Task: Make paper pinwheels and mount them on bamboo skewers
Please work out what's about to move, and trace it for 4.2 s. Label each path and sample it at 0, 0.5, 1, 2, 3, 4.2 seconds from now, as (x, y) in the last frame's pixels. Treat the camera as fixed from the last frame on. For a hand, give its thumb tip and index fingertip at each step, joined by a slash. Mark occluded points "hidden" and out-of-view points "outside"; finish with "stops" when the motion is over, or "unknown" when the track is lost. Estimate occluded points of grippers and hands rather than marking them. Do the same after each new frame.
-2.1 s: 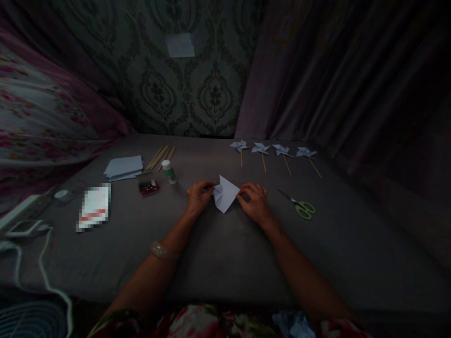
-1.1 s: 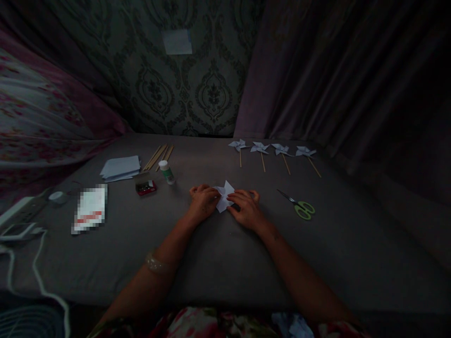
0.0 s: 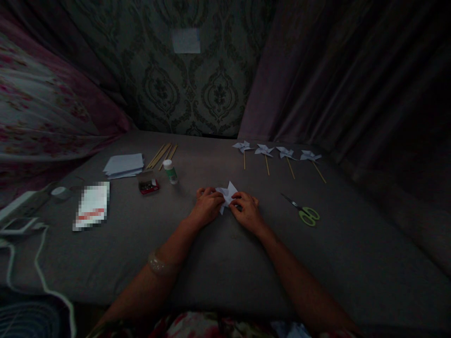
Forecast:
left hand: (222, 203)/(226, 204) (224, 203)/(227, 205) (223, 204)/(230, 204) (223, 205)/(230, 205) (223, 205)/(230, 206) (213, 194)/(220, 193)

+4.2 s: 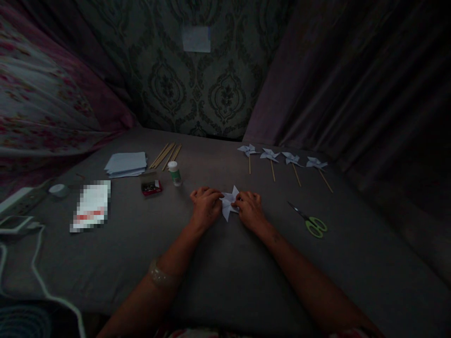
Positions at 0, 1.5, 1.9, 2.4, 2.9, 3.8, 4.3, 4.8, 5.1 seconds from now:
left hand: (219, 199)/(225, 198) (218, 199)/(222, 195) (229, 204)/(224, 200) (225, 205)/(224, 201) (222, 202)/(226, 196) (218, 190)/(223, 188) (222, 196)/(227, 193) (225, 210)/(228, 211) (224, 212)/(227, 214)
right hand: (238, 203)/(230, 205) (239, 204)/(229, 205) (239, 205)/(230, 207) (240, 204)/(231, 202) (247, 195)/(243, 194) (231, 214)/(228, 213) stops

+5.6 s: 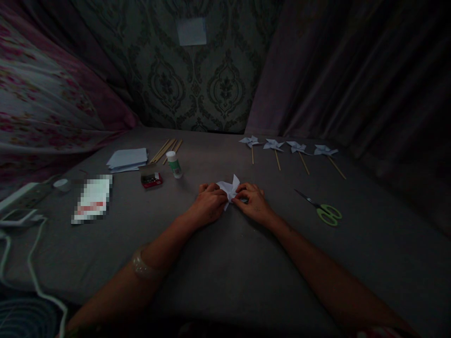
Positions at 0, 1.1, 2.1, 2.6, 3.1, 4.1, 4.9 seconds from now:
left hand: (227, 203)/(228, 207) (227, 203)/(232, 203) (226, 204)/(232, 204) (225, 204)/(230, 206) (225, 205)/(230, 206) (227, 206)/(228, 208) (221, 194)/(225, 193)
right hand: (232, 199)/(235, 202) (233, 195)/(234, 199) (233, 194)/(235, 199) (234, 195)/(236, 198) (233, 195)/(231, 195) (237, 196)/(228, 198) (238, 196)/(231, 192)

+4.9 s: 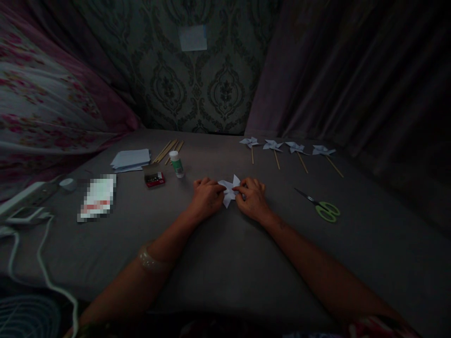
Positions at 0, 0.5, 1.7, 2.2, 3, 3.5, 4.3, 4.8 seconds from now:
left hand: (222, 192)/(226, 191) (210, 184)/(214, 183) (216, 185)/(219, 180) (215, 190)/(217, 183) (219, 191)/(222, 182) (219, 192)/(224, 185) (225, 190)/(226, 192) (223, 179)/(212, 197)
right hand: (239, 194)/(232, 190) (236, 197)/(229, 192) (246, 186)/(238, 182) (246, 189)/(237, 186) (237, 195)/(228, 193) (251, 184)/(242, 180) stops

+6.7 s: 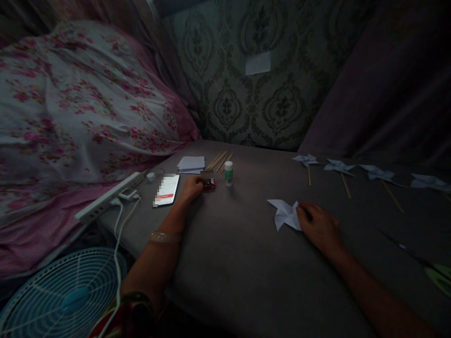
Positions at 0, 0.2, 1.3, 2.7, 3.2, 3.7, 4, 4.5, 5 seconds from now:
small metal pin: hidden hidden (209, 168) (297, 203) (293, 204) (292, 202) (306, 200) stops
left hand: (201, 185)/(208, 183) (201, 186)/(207, 184) (209, 169)/(207, 170) (298, 199)/(297, 205) (295, 202)/(296, 207) (292, 198)/(291, 205) (270, 187)/(269, 191) (284, 208)/(278, 209) (286, 208)/(281, 207)
right hand: (299, 209)/(295, 207) (298, 208)/(296, 208) (302, 207)/(301, 203) (296, 209)/(298, 208) (297, 208)/(295, 207) (296, 206)/(296, 207) (308, 200)/(308, 200) stops

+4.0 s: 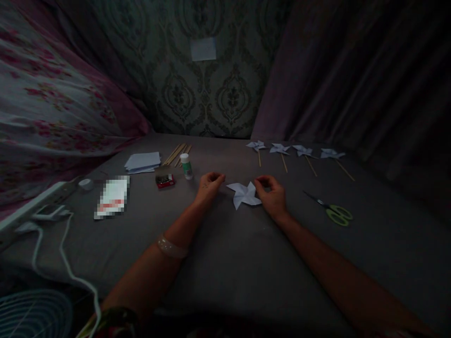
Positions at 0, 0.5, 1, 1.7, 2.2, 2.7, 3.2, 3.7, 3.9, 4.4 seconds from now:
white paper pinwheel: (245, 194) (246, 194) (248, 191) (244, 174) (247, 173) (243, 178) stops
small metal pin: (254, 181) (256, 181) (257, 180) (253, 176) (249, 177) (246, 182) (245, 181) hidden hidden hidden
left hand: (225, 175)/(225, 179) (240, 192)/(235, 194) (241, 192)/(238, 192) (240, 176)/(230, 176) (245, 177)/(238, 172) (245, 179)/(245, 180) (243, 179)/(244, 181) (244, 179)/(245, 180) (244, 179)/(246, 181) (248, 184)/(247, 180)
right hand: (255, 180)/(256, 181) (256, 180)/(255, 180) (258, 180)/(256, 180) (253, 176)/(253, 175) (251, 178)/(251, 178) (247, 182)/(247, 182) stops

